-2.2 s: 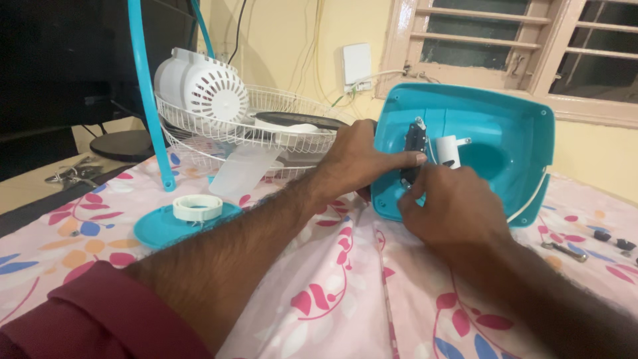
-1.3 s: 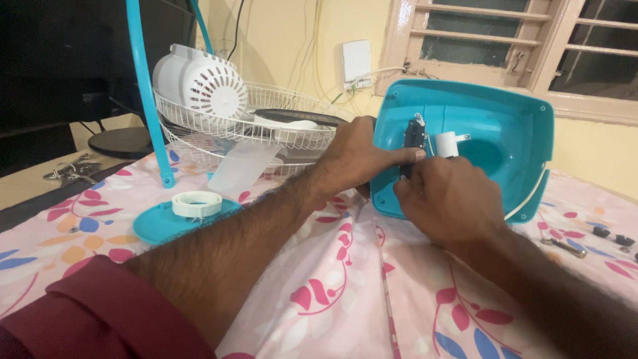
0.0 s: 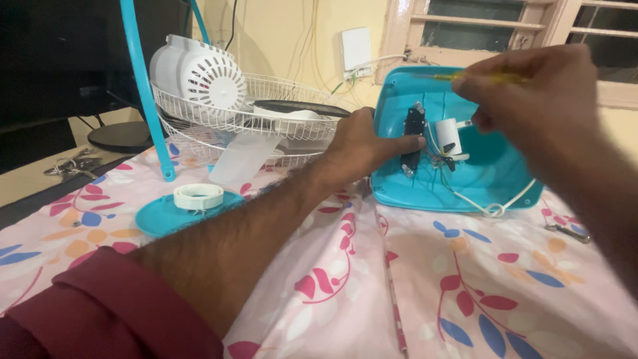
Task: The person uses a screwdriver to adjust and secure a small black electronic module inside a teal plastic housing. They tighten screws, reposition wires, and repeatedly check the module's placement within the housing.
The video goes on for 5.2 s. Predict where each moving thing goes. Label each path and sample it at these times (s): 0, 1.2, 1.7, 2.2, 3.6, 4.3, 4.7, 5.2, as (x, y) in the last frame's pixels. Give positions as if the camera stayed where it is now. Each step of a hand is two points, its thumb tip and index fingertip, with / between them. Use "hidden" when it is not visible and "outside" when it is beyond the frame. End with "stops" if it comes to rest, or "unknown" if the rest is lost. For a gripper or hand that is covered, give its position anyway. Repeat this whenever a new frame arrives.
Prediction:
yellow-handled screwdriver: (480, 78) (479, 114) (477, 111) (478, 102) (468, 91) (471, 93) (466, 98) (457, 104)
right hand: (464, 84)/(473, 80) (462, 109)/(477, 114) (457, 109)/(475, 104) (459, 97)/(473, 108) (452, 86)/(479, 94) (456, 92)/(488, 105) (456, 106)/(484, 101) (456, 98)/(495, 113)

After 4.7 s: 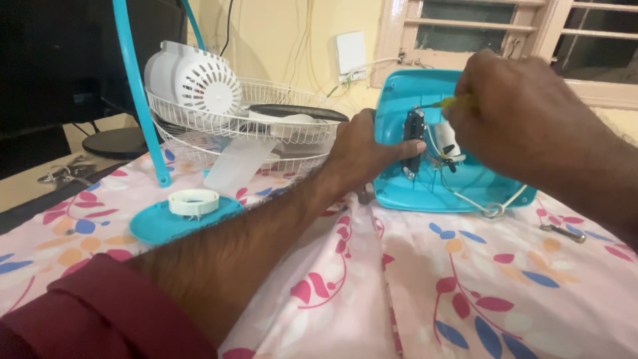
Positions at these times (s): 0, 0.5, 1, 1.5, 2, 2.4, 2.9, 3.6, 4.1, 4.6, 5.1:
yellow-handled screwdriver: (457, 102) (448, 108) (465, 87) (470, 100) (445, 96) (462, 103) (448, 101) (450, 193) (462, 198) (458, 195) (449, 192)
right hand: (447, 110)/(474, 104) (447, 102)/(485, 116) (448, 90)/(476, 97) (463, 107)/(493, 99) (455, 84)/(479, 90) (442, 113)/(476, 105) (451, 86)/(483, 95) (455, 202)/(472, 213) (454, 205)/(470, 205) (443, 202)/(466, 199) (459, 198)/(478, 189)

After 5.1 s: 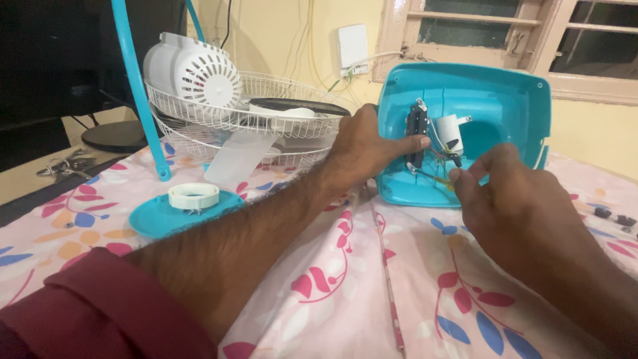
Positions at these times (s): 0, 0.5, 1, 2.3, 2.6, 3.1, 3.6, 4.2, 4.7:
right hand: (463, 191)/(483, 183) (472, 227)/(464, 191) (465, 228)/(472, 229) (451, 201)/(466, 187) (455, 200)/(473, 197) (455, 210)/(475, 184) (455, 189)/(475, 196) (453, 203)/(475, 205) (465, 208)/(469, 191)

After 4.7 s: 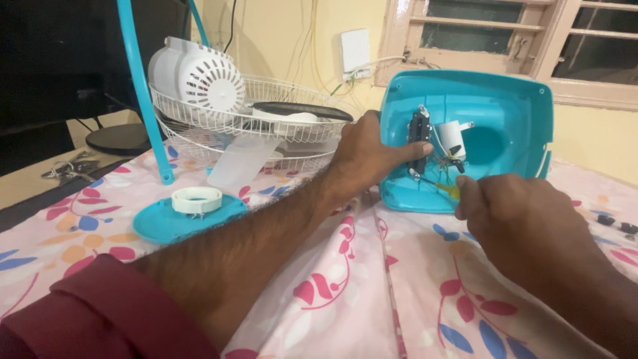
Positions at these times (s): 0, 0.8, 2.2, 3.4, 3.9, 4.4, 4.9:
yellow-handled screwdriver: (453, 191) (470, 193) (442, 183) (457, 182) (448, 188) (460, 193) (440, 182)
right hand: (467, 216)/(471, 198) (462, 202)/(482, 208) (442, 190)/(468, 191) (438, 186)/(470, 181) (446, 191)/(464, 205) (447, 195)/(476, 194) (445, 184)/(464, 194)

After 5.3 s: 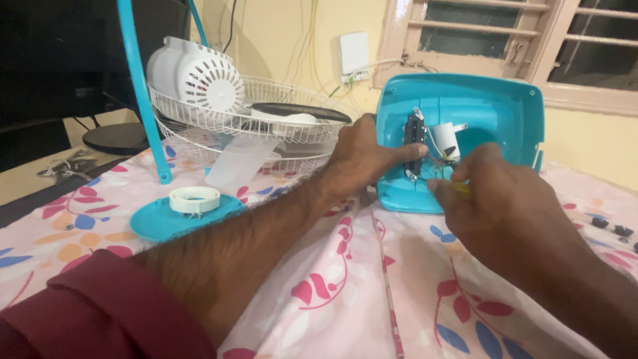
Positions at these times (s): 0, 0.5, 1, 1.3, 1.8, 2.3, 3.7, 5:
yellow-handled screwdriver: (457, 186) (451, 197) (440, 190) (459, 200) (436, 187) (440, 193) (459, 200) (455, 193)
right hand: (440, 188)/(467, 188) (453, 203)/(468, 207) (445, 196)/(467, 217) (453, 216)/(470, 211) (441, 190)/(460, 224) (465, 195)/(465, 193) (444, 200)/(469, 201) (439, 200)/(457, 197)

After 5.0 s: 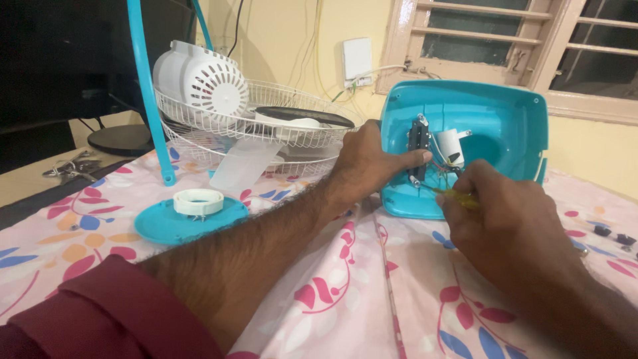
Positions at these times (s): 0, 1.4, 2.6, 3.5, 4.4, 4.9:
yellow-handled screwdriver: (459, 197) (442, 198) (461, 123) (442, 115) (432, 121) (435, 121)
left hand: (428, 160)/(382, 146) (426, 160)/(389, 146) (427, 158)/(386, 126) (429, 162)/(382, 132) stops
right hand: (443, 204)/(461, 202) (450, 192)/(437, 200) (454, 124)/(465, 120) (433, 108)/(464, 125) (439, 125)/(465, 134) (446, 120)/(448, 134)

